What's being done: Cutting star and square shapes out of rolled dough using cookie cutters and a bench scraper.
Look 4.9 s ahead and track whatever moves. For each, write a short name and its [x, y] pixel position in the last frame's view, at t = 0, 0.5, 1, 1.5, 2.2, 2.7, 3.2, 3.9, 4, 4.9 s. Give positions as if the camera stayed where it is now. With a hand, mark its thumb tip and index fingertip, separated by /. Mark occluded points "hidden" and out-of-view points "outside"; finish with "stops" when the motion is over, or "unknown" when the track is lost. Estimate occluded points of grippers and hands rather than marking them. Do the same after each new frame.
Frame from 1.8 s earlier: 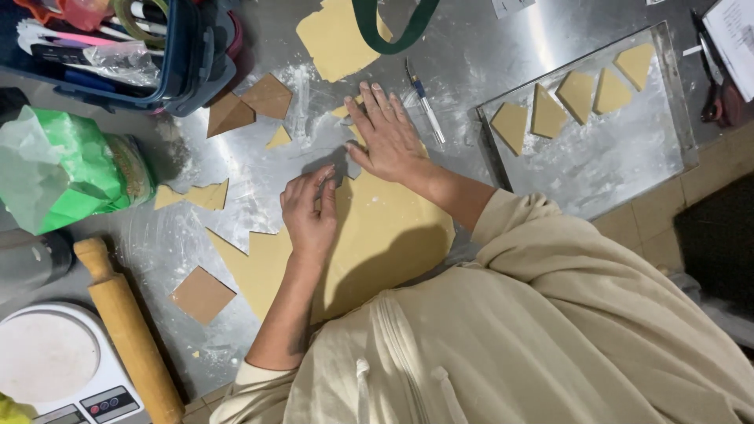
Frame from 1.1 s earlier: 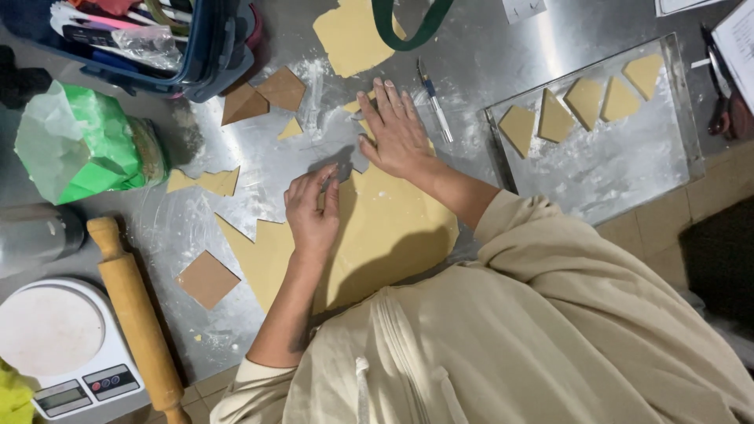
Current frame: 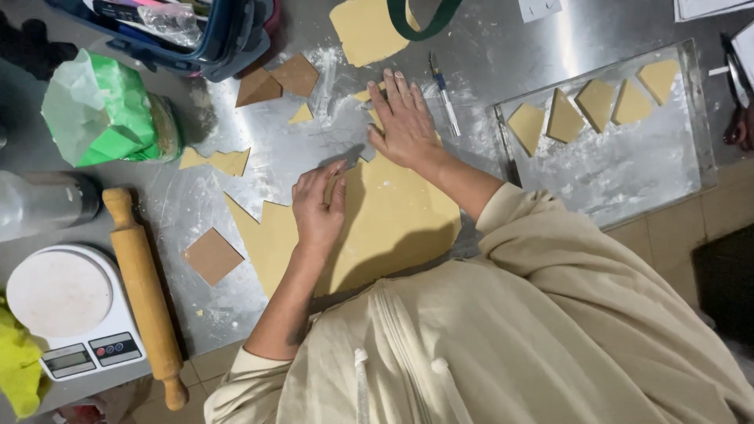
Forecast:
translucent star cookie cutter: hidden hidden [407, 147] [407, 147] [407, 147] [407, 147] [420, 149] [430, 155] [431, 146] [449, 162]
star-shaped dough piece: hidden hidden [407, 147] [407, 147] [407, 147] [407, 147] [420, 149] [430, 155] [431, 146] [448, 162]
small dough scrap: hidden hidden [381, 117] [389, 116] [390, 108] hidden hidden [256, 90] stops
left hand: [343, 181]/[340, 164] [332, 196]/[329, 178] [348, 175]/[348, 156] [375, 125]/[376, 113] [380, 126]/[378, 115] [389, 137]/[382, 115] [394, 136]/[391, 123] [411, 151]/[411, 129] [404, 144]/[410, 130] [400, 146]/[423, 136]
right hand: [371, 130]/[374, 83] [372, 130]/[376, 82] [387, 101]/[395, 69] [398, 103]/[395, 97] [396, 105]/[400, 97] [445, 117]/[426, 111] [426, 130]/[427, 116] [429, 136]/[426, 123] [432, 133]/[425, 121] [417, 203]/[450, 140]

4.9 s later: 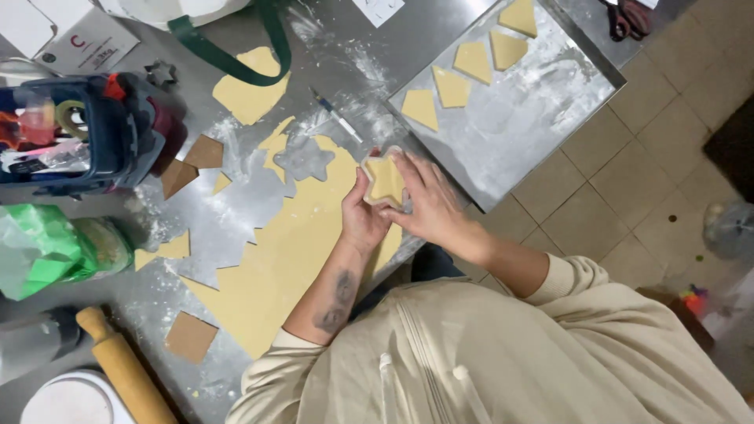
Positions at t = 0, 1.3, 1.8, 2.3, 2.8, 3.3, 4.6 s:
translucent star cookie cutter: [385, 179] [388, 199] [393, 203] [389, 198] [391, 198] [391, 200] [393, 211]
star-shaped dough piece: [384, 179] [387, 199] [391, 203] [387, 198] [389, 198] [389, 200] [392, 212]
left hand: [357, 168]/[379, 151] [365, 184]/[389, 164] [375, 194]/[397, 166] [368, 188]/[391, 163] [369, 189]/[393, 175] [371, 191]/[394, 177] [373, 186]/[403, 171]
right hand: [386, 217]/[398, 152] [398, 223]/[398, 189] [402, 225]/[406, 171] [402, 224]/[410, 179] [405, 222]/[414, 182] [407, 222]/[412, 183] [391, 236]/[385, 188]

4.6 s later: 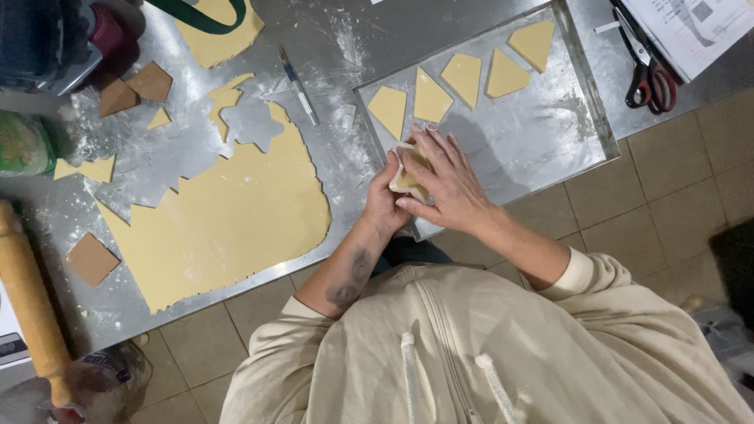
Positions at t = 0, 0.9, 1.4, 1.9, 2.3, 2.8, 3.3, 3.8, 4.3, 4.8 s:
translucent star cookie cutter: [411, 172] [418, 190] [419, 177] [418, 168] [415, 166] [413, 168] [416, 182] stops
star-shaped dough piece: [410, 173] [418, 189] [420, 180] [416, 171] [415, 169] [413, 170] [416, 180] stops
left hand: [388, 152]/[419, 141] [394, 149]/[438, 154] [370, 145]/[431, 141] [388, 151]/[420, 137] [388, 152]/[415, 141] [382, 149]/[412, 134] [373, 139]/[434, 143] [365, 142]/[429, 140] [382, 141]/[428, 138] [379, 143]/[427, 140]
right hand: [401, 203]/[401, 153] [419, 227]/[396, 192] [416, 208]/[408, 173] [409, 198]/[406, 156] [405, 199]/[404, 154] [404, 202]/[405, 152] [423, 217]/[399, 184] [419, 211]/[392, 180] [414, 207]/[397, 167] [413, 210]/[397, 170]

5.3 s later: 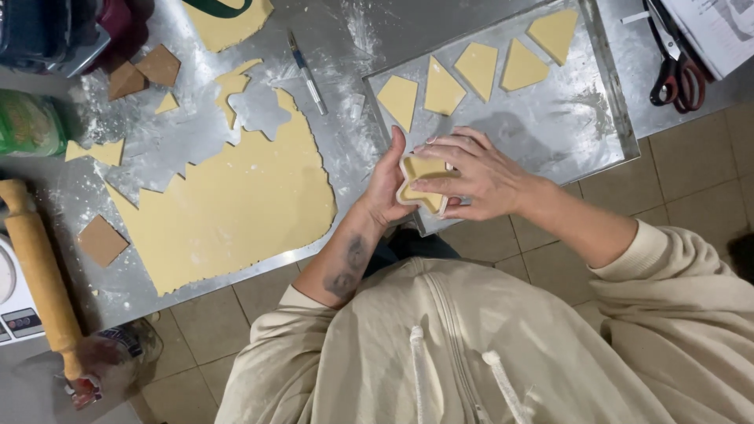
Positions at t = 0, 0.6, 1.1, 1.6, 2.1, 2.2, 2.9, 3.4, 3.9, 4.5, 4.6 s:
translucent star cookie cutter: [426, 183] [426, 172] [431, 179] [431, 182] [430, 179] [451, 169] [554, 148] [558, 147] [509, 142] [350, 205] [346, 211]
star-shaped dough piece: [425, 180] [423, 176] [430, 177] [430, 181] [422, 175] [414, 169] [428, 160] [427, 151] [579, 183] stops
left hand: [391, 130]/[451, 148] [377, 135]/[440, 130] [387, 136]/[444, 143] [383, 134]/[447, 140] [380, 132]/[446, 136] [375, 133]/[440, 136] [437, 156]/[437, 138] [429, 149]/[435, 124] [305, 146]/[302, 127] [313, 233]/[309, 221] [316, 237]/[310, 224]
right hand: [445, 215]/[418, 188] [429, 208]/[420, 166] [433, 209]/[405, 175] [433, 207]/[405, 175] [436, 206]/[417, 171] [450, 199]/[436, 162] [546, 173]/[549, 137] [548, 172]/[555, 135] [504, 170]/[522, 125] [356, 230]/[342, 186] [351, 235]/[332, 191]

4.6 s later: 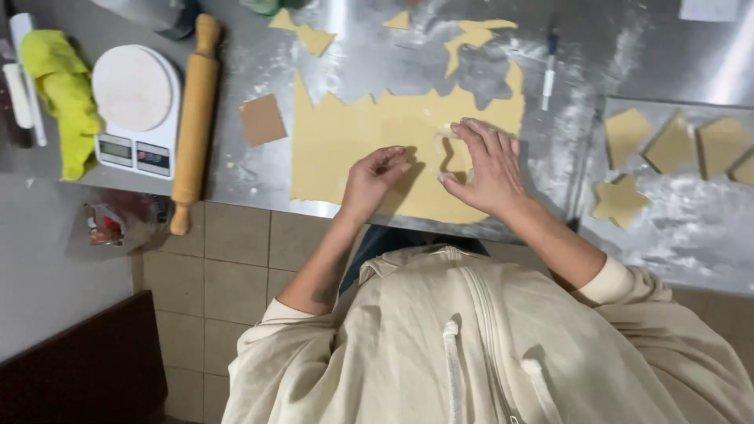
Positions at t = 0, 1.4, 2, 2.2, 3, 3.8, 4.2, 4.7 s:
translucent star cookie cutter: [454, 154] [378, 171] [380, 171] [380, 170] [374, 165] hidden hidden hidden
left hand: [403, 165]/[400, 149] [358, 187]/[353, 171] [361, 188]/[354, 174] [361, 188]/[353, 174] [344, 180]/[337, 164] [411, 179]/[407, 131] [409, 184]/[405, 138] [402, 162]/[373, 120]
right hand: [442, 179]/[454, 128] [396, 198]/[389, 142] [394, 198]/[386, 148] [394, 197]/[387, 146] [394, 192]/[387, 133] [469, 161]/[468, 135] [487, 160]/[486, 136] [505, 162]/[503, 138]

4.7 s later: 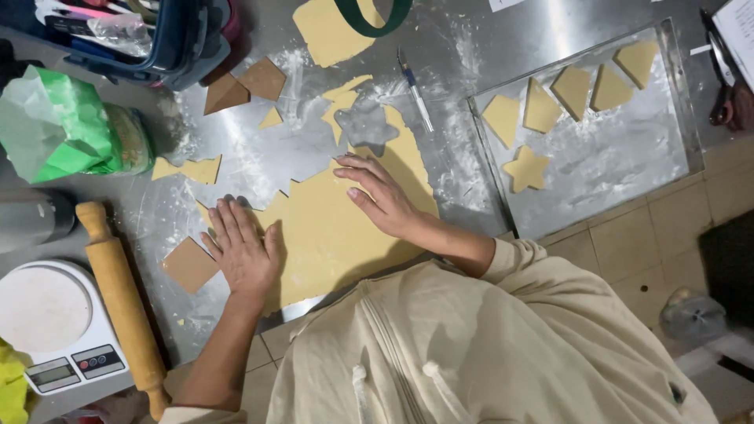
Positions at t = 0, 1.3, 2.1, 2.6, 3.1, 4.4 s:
translucent star cookie cutter: hidden hidden [242, 238] [241, 241] [338, 227] [422, 187]
star-shaped dough piece: hidden hidden [239, 239] [239, 242] [336, 228] [420, 188]
left hand: [278, 226]/[232, 202] [248, 236]/[217, 205] [266, 254]/[201, 219] [257, 259]/[199, 216] [350, 260]/[299, 196] [393, 164]/[430, 155]
right hand: [350, 192]/[338, 173] [382, 208]/[372, 189] [375, 210]/[366, 190] [356, 216]/[347, 196] [340, 218]/[327, 197] [420, 217]/[421, 175]

